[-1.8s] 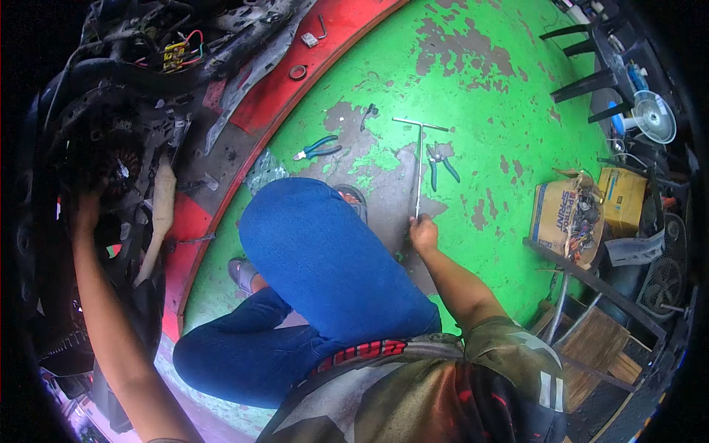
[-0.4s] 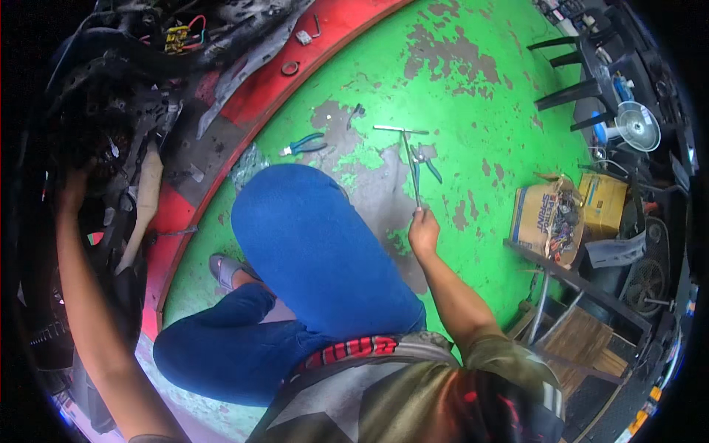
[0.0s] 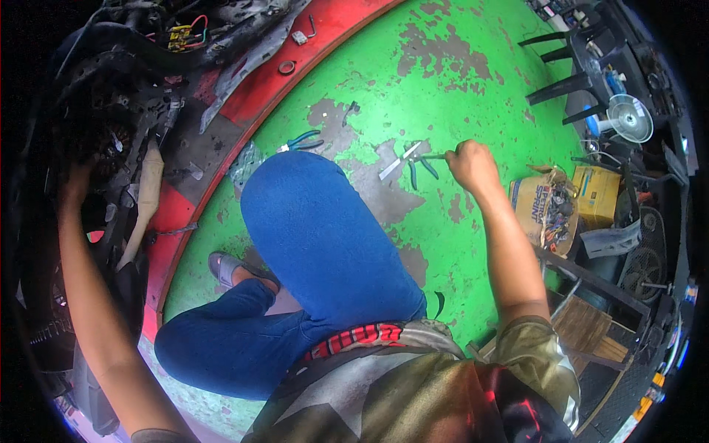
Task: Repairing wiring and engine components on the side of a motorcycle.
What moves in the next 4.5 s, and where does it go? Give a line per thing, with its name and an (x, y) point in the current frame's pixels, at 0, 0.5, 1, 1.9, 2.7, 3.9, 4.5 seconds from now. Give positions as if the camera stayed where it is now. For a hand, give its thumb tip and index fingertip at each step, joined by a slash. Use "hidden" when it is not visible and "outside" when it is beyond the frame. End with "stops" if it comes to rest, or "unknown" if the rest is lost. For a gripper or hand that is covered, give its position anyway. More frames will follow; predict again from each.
steel T-handle socket wrench: (424, 156) (417, 186) (391, 173) (380, 182) (370, 165) (364, 172) (353, 114)
left hand: (88, 158)/(74, 143) (87, 158)/(73, 143) (92, 153)/(78, 136) (92, 162)/(73, 143) (93, 161)/(76, 143) (92, 162)/(71, 145) (87, 180)/(68, 167)
right hand: (452, 153)/(461, 157) (458, 172)/(464, 170) (419, 165)/(428, 161) (393, 178)/(408, 179) (403, 179)/(416, 173) (401, 175)/(400, 167) (402, 114)/(406, 108)

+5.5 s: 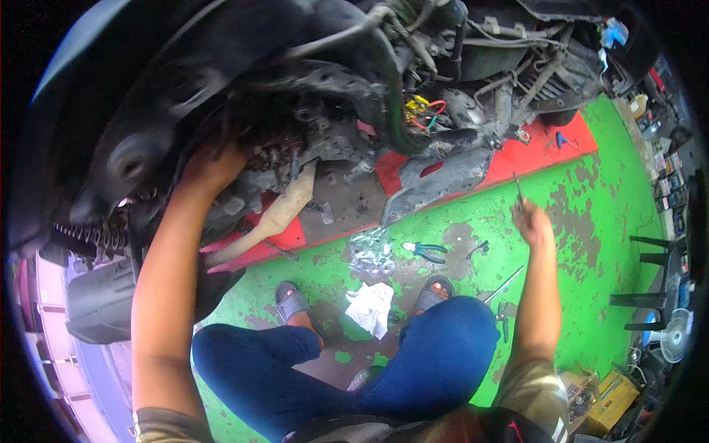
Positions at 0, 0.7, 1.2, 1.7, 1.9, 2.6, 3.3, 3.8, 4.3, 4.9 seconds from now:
metal hex key: (518, 190) (316, 226) (283, 211) (285, 197) (287, 210) (284, 200) (287, 192) (278, 195) (283, 203) (288, 197)
left hand: (246, 150)/(232, 110) (262, 133)/(259, 103) (265, 126)/(264, 98) (264, 130)/(261, 99) (261, 127)/(258, 93) (261, 135)/(254, 93) (255, 138)/(251, 95) (259, 142)/(246, 84) (260, 140)/(244, 83) (266, 138)/(250, 81)
right hand: (515, 197)/(511, 198) (319, 240)/(332, 238) (293, 232)/(304, 234) (296, 213)/(300, 220) (297, 213)/(282, 222) (290, 217)/(297, 223) (297, 214)/(296, 214) (286, 207)/(285, 216) (293, 212)/(287, 217) (294, 211)/(284, 217)

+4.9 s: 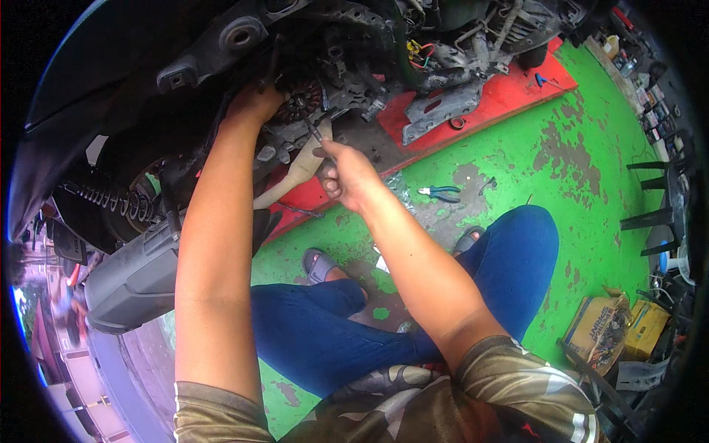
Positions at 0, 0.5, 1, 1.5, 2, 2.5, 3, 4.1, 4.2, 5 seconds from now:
left hand: (291, 91)/(271, 47) (282, 96)/(269, 53) (289, 91)/(273, 46) (283, 95)/(268, 53) (282, 93)/(267, 50) (281, 93)/(271, 55) (286, 92)/(269, 49) (279, 92)/(270, 60) (276, 99)/(265, 67) (286, 99)/(270, 64)

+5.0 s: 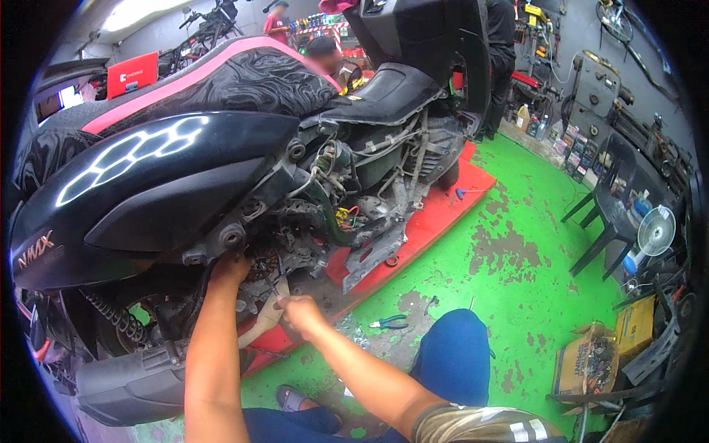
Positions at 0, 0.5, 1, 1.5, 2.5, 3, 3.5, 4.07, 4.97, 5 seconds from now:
metal hex key: (277, 292) (274, 292) (274, 293) (276, 294) (271, 294) (274, 292) (278, 294) (291, 286) (272, 288) (276, 287)
left hand: (251, 261)/(237, 229) (252, 265)/(236, 235) (246, 262)/(237, 233) (252, 264)/(237, 232) (251, 259)/(238, 226) (250, 259)/(240, 232) (251, 254)/(243, 234) (237, 240)/(224, 228) (244, 254)/(242, 237) (245, 254)/(244, 237)
right hand: (277, 301)/(281, 306) (282, 301)/(281, 306) (280, 306)/(286, 306) (279, 309)/(287, 303) (284, 297)/(278, 304) (284, 303)/(290, 305) (286, 296)/(276, 302) (297, 294)/(300, 292) (282, 299)/(295, 302) (284, 297)/(296, 300)

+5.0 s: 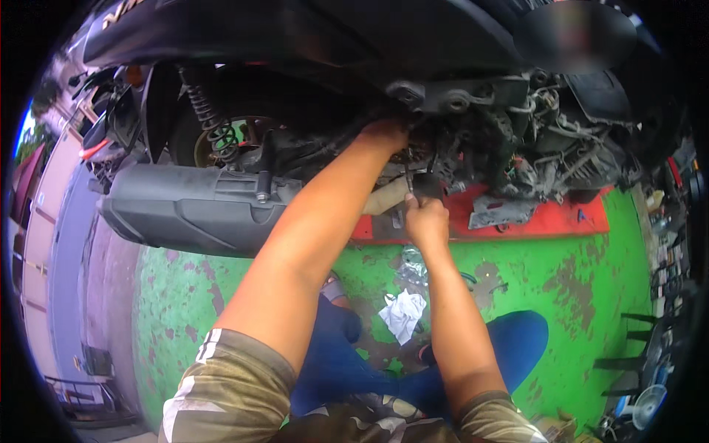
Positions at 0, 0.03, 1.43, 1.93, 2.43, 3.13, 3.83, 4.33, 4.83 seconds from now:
metal hex key: (409, 181) (413, 183) (408, 179) (419, 181) (427, 178) (431, 185) stops
left hand: (405, 132)/(409, 116) (406, 134)/(411, 118) (410, 141)/(414, 105) (404, 141)/(410, 105) (406, 142)/(413, 104) (406, 140)/(412, 107) (408, 135)/(408, 116) (404, 135)/(403, 118) (402, 140)/(410, 101)
right hand: (413, 198)/(421, 208) (417, 197)/(422, 207) (410, 188)/(404, 186) (418, 187)/(419, 178) (426, 187)/(431, 178) (433, 178)/(429, 179) (437, 189)/(432, 189) (428, 196)/(437, 191) (427, 194)/(430, 199)

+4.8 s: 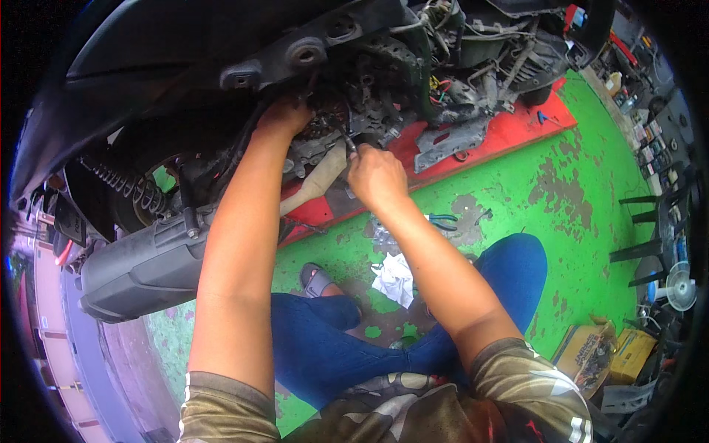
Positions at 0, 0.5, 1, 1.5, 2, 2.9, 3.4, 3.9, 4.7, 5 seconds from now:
right hand: (354, 154)/(361, 158) (356, 157)/(360, 159) (353, 152)/(354, 160) (358, 151)/(357, 161) (362, 150)/(351, 153) (350, 169)/(355, 153) (363, 174)/(366, 159) (361, 163)/(362, 165) (360, 165)/(363, 162) (365, 172)/(371, 164)

